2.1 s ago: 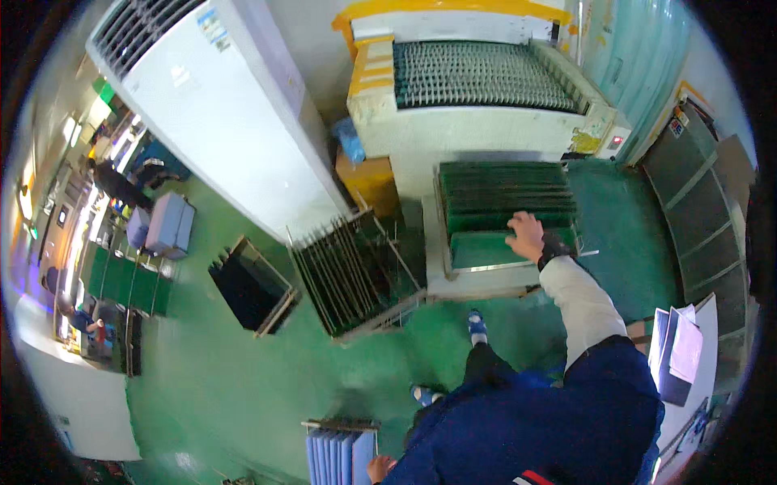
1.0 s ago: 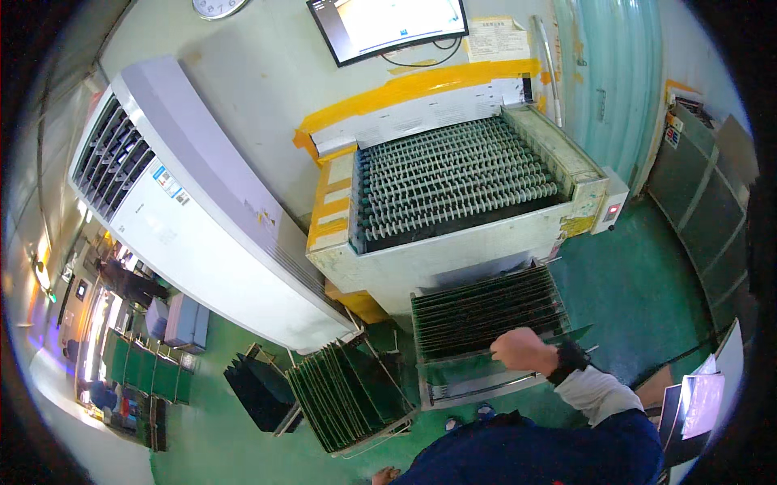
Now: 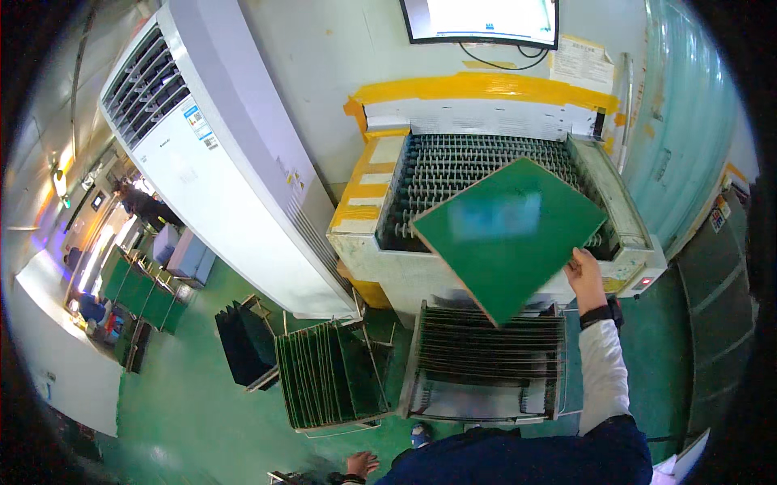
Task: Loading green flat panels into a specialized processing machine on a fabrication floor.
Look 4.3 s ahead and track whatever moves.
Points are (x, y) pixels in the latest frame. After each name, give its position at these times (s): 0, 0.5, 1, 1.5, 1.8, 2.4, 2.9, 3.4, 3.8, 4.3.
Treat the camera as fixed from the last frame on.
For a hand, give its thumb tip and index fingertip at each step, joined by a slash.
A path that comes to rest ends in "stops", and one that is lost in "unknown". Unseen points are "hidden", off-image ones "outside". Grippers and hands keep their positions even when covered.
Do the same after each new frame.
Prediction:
green flat panel: (507, 236) (502, 156) stops
green flat panel: hidden hidden hidden hidden (484, 372) (461, 391) (462, 386) (472, 382) (486, 385) (475, 387)
left hand: (361, 451)/(368, 450) (379, 462)/(378, 459) (383, 473)/(384, 473) (397, 476)/(398, 473) (404, 458)/(405, 457) (383, 460)/(385, 460) (386, 450)/(389, 450) (392, 445)/(394, 444) (395, 436)/(398, 438) (394, 453)/(397, 453)
right hand: (577, 250)/(576, 251) (532, 213)/(530, 216) (509, 203)/(515, 188) (497, 234)/(496, 220) (488, 367)/(483, 358) (473, 388)/(470, 376) (482, 381)/(486, 381) (503, 366)/(504, 367) (485, 401)/(488, 392) (480, 396)/(481, 387)

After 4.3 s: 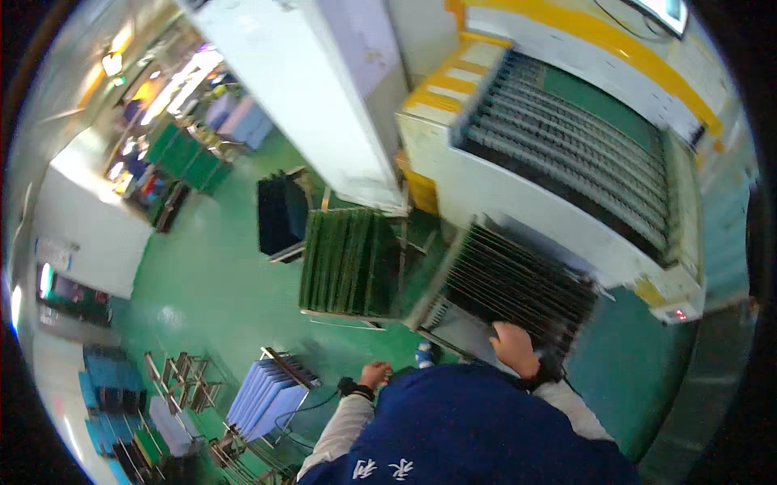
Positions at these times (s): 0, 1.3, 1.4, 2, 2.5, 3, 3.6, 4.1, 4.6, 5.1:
green flat panel: (493, 329) (576, 201) (589, 192) (602, 149) (604, 147) (592, 130) stops
left hand: (387, 363)/(390, 364) (389, 358)/(391, 359) (389, 360)/(389, 364) (386, 360)/(384, 370) (384, 361)/(383, 370) (310, 265)/(331, 276) (300, 478)/outside (246, 437)/outside (242, 447)/outside (184, 435)/(206, 466)
right hand: (492, 339)/(497, 330) (613, 247)/(613, 242) (613, 236)/(612, 231) (599, 202)/(590, 204) (590, 196)/(598, 180) (565, 215)/(566, 198) (498, 317)/(497, 303) (480, 330)/(480, 320) (489, 335)/(495, 319) (494, 333)/(500, 318)

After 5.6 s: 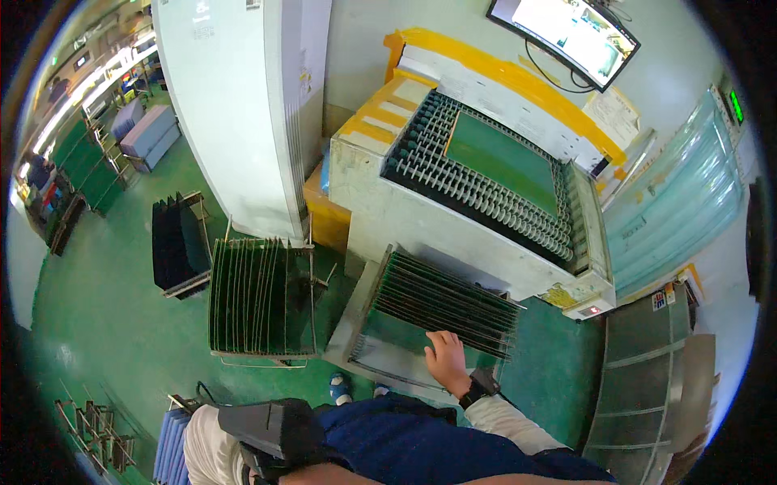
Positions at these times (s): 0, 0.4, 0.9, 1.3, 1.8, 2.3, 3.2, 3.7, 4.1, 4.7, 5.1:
green flat panel: (427, 341) (427, 341) (427, 341) (427, 341) (434, 341) (482, 313) (516, 229) (519, 208) (515, 203) (511, 204) (516, 197)
right hand: (428, 350)/(430, 335) (433, 351)/(435, 335) (435, 347)/(436, 333) (432, 346)/(433, 336) (431, 343)/(437, 344) (501, 315)/(507, 314) (517, 274)/(516, 272) (504, 255)/(500, 257) (500, 248)/(494, 251) (501, 244)/(492, 248) (444, 327)/(440, 321)

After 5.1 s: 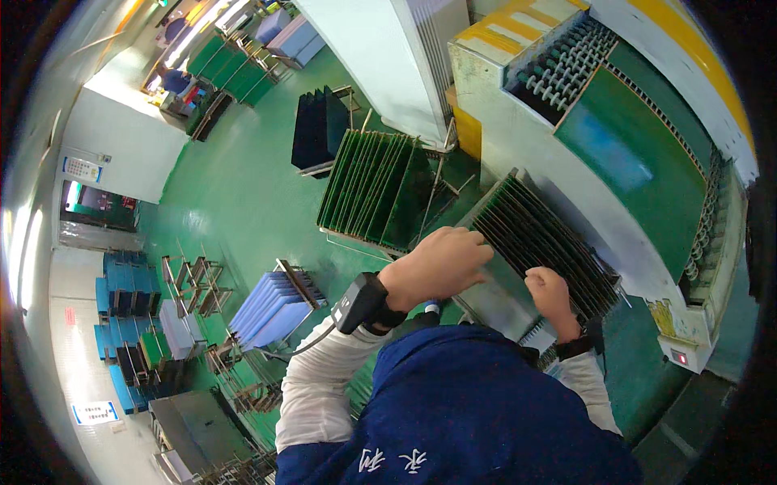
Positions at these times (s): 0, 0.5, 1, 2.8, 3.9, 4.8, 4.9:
green flat panel: (520, 286) (520, 286) (520, 286) (520, 286) (520, 286) (505, 276) (507, 279)
left hand: (483, 276)/(482, 261) (478, 270)/(478, 251) (440, 219)/(449, 220) (469, 248)/(475, 235) (461, 248)/(464, 241) (467, 235)/(468, 229) (466, 226)/(468, 222)
right hand: (530, 280)/(530, 272) (522, 294)/(528, 273) (522, 295)/(530, 280) (513, 306)/(519, 285) (503, 294)/(510, 286) (500, 283)/(506, 290) (504, 281)/(510, 287)

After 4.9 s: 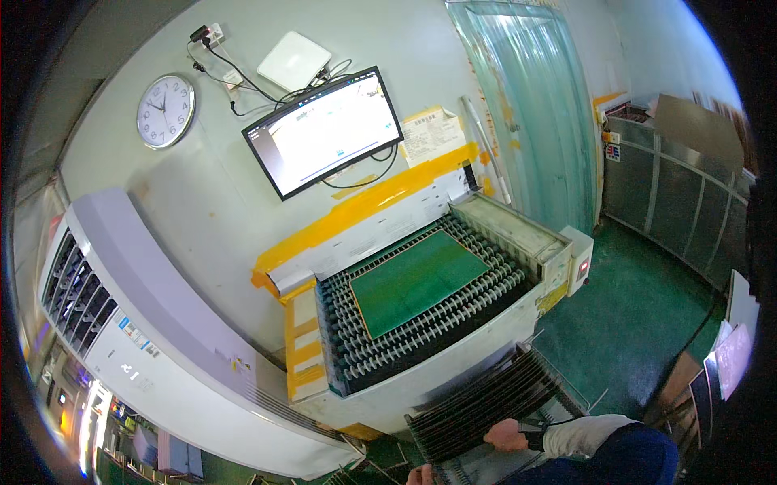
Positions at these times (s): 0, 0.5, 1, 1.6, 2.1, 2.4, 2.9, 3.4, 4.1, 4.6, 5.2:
green flat panel: (488, 445) (497, 430) (468, 359) (458, 352) (454, 335) (453, 333) (451, 329) (451, 326) (451, 320) (447, 316) (447, 308)
left hand: (430, 468)/(428, 465) (431, 480)/(427, 478) (450, 484)/(445, 484) outside outside outside outside outside outside outside outside
right hand: (491, 447)/(498, 442) (507, 414)/(506, 402) (520, 356)/(511, 355) (493, 388)/(489, 397) (482, 372)/(476, 382) (479, 370)/(474, 379) (477, 368)/(473, 377) (476, 364)/(471, 373) (475, 358)/(470, 368) (470, 353)/(466, 361) (468, 346)/(465, 355)

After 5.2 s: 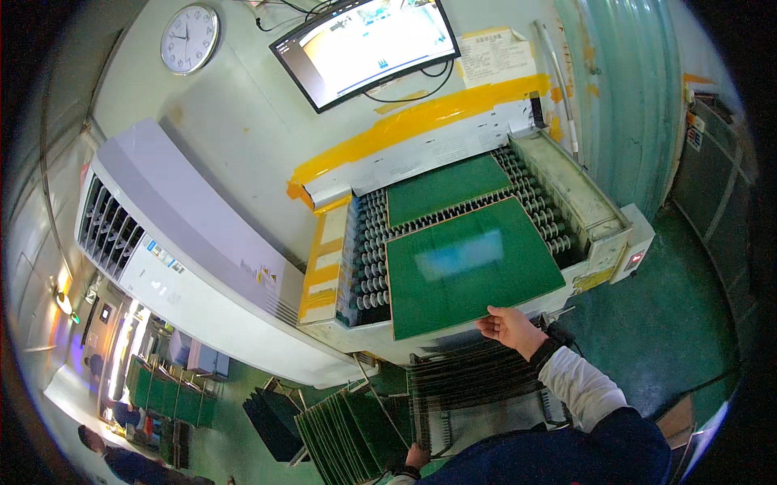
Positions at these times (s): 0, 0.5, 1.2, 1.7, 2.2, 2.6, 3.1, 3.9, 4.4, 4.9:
green flat panel: (471, 267) (473, 271) (420, 289) stops
left hand: (428, 452)/(422, 452) (429, 450)/(423, 451) (430, 454)/(425, 451) (434, 449)/(427, 446) (440, 453)/(428, 447) (443, 443)/(438, 441) (449, 443)/(437, 437) (443, 436)/(434, 437) (449, 433)/(445, 437) (434, 429)/(438, 431)
right hand: (490, 307)/(485, 315) (495, 307)/(490, 315) (485, 415)/(484, 405) (500, 412)/(503, 405) (498, 406)/(503, 402) (504, 400)/(511, 394) (507, 400)/(511, 392) (504, 401)/(509, 393) (504, 402)/(510, 394) (498, 397)/(503, 389)

